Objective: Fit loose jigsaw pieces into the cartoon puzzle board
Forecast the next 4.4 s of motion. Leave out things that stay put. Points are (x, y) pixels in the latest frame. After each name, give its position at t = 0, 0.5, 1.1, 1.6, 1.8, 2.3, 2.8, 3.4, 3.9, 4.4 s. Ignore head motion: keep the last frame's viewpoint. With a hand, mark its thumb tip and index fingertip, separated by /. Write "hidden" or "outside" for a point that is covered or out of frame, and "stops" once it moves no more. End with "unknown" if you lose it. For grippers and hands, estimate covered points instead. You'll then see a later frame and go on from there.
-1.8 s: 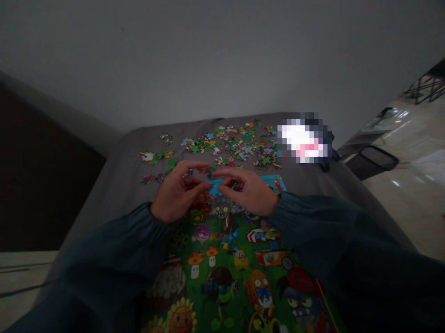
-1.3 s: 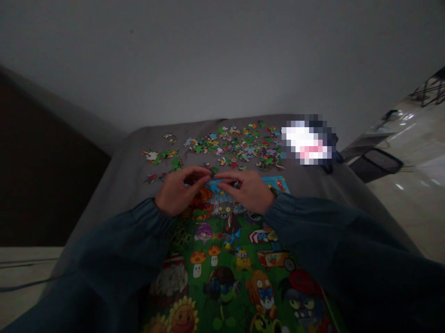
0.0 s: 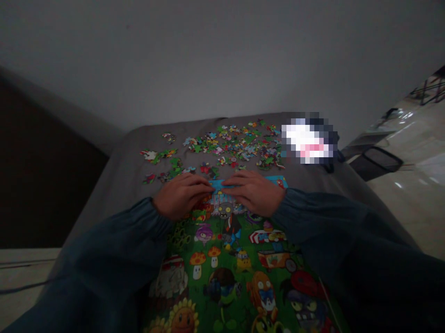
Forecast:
blue and purple jigsaw piece: hidden hidden hidden hidden hidden hidden (267, 165) (250, 174) (240, 174) (240, 170)
left hand: (210, 194)/(215, 192) (212, 201)/(218, 193) (205, 192)/(209, 184) (153, 170)/(154, 164) (164, 183)/(164, 173) (173, 177)/(173, 165) (199, 188)/(210, 175) (159, 164)/(162, 157) (164, 158)/(165, 153) (163, 138)/(167, 133)
right hand: (233, 196)/(220, 194) (239, 193)/(220, 193) (235, 191)/(220, 189) (233, 190)/(221, 188) (232, 191)/(221, 190) (238, 173)/(229, 167) (271, 169)/(268, 166) (253, 176)/(248, 172) (244, 174)/(238, 171) (245, 168)/(238, 169)

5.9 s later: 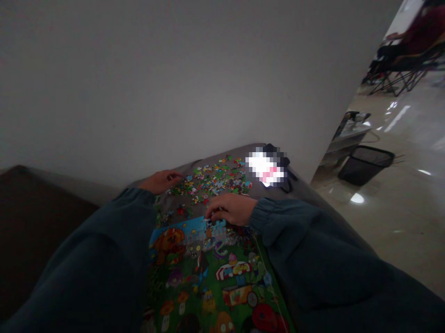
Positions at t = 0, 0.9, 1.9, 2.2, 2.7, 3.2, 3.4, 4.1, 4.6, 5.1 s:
small multicolored jigsaw piece: hidden hidden hidden hidden (198, 178) (192, 171) (187, 165) (191, 176) hidden hidden
left hand: (182, 179)/(182, 178) (203, 184)/(204, 175) (202, 176)/(200, 175) (206, 181)/(204, 178) (204, 186)/(201, 182) (198, 176)/(196, 169) (194, 162)/(194, 160) (198, 180)/(195, 180) (185, 174)/(182, 174) (186, 187)/(180, 186)
right hand: (212, 218)/(206, 221) (215, 230)/(208, 230) (215, 237)/(208, 233) stops

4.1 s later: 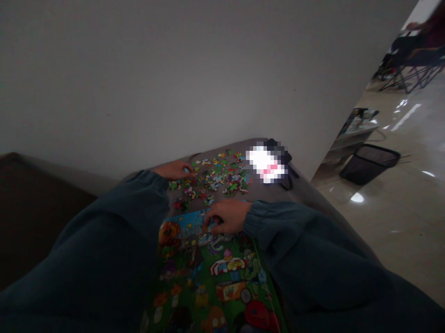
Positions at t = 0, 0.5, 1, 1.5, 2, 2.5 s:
blue and purple jigsaw piece: hidden hidden hidden hidden (207, 220) (186, 225)
turquoise jigsaw piece: hidden hidden (178, 180) (184, 166) (161, 157) (175, 212)
left hand: (196, 174)/(193, 174) (183, 168)/(180, 168) (183, 181)/(178, 179) (188, 172)/(183, 174) (169, 166)/(167, 172) (177, 221)/(177, 232)
right hand: (212, 233)/(204, 228) (212, 233)/(205, 228) (212, 232)/(205, 229) (213, 232)/(205, 231) (207, 223)/(203, 219) (188, 232)/(182, 221)

